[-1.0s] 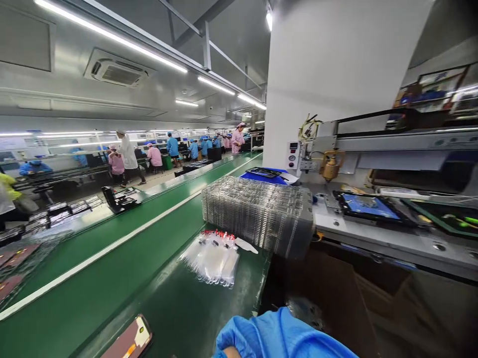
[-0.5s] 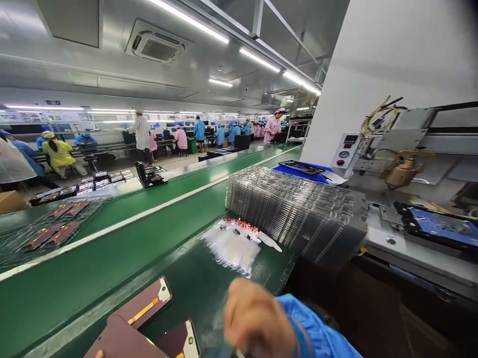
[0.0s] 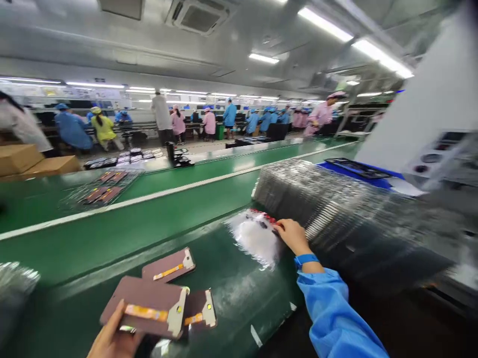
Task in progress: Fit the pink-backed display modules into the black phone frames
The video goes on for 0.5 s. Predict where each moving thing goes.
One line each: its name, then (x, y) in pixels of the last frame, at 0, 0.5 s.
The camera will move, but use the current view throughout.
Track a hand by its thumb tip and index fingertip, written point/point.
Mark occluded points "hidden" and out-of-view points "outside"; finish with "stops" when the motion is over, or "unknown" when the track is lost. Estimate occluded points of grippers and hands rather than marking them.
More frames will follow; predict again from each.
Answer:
pink-backed display module: (146, 305) (158, 309)
left hand: (128, 304)/(130, 288) (146, 315)/(144, 299)
right hand: (276, 221)/(278, 222) (177, 330)/(176, 306)

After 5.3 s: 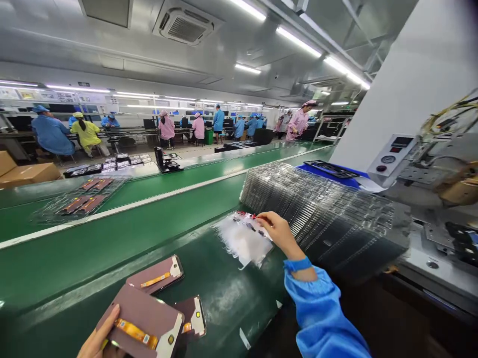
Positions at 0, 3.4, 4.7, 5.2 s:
pink-backed display module: (143, 322) (156, 348) (147, 348) (137, 344)
left hand: (125, 312)/(124, 299) (154, 346)/(160, 328) (139, 326)/(146, 333) unknown
right hand: (257, 217)/(258, 221) (170, 339)/(158, 350) unknown

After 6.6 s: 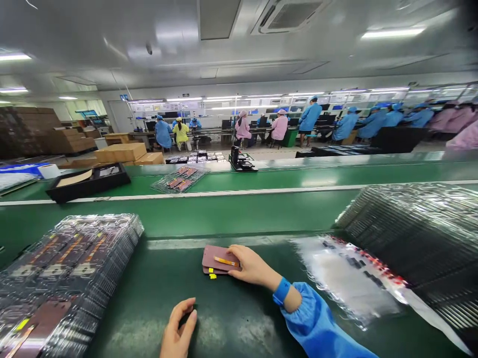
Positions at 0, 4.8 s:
pink-backed display module: (220, 260) (209, 293)
left hand: (196, 309)/(193, 302) (200, 278)/(195, 266)
right hand: (234, 271)/(228, 257) (365, 242)/(369, 248)

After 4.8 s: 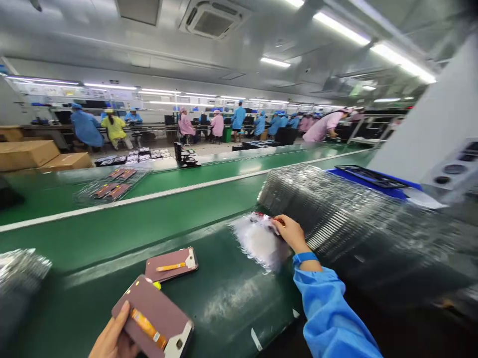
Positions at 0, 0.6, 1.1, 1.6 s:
pink-backed display module: (153, 318) (164, 311) (173, 276) hidden
left hand: (139, 308)/(134, 294) (148, 308)/(153, 293) outside outside
right hand: (272, 216)/(275, 219) (179, 346)/(187, 313) (183, 290)/(174, 269) unknown

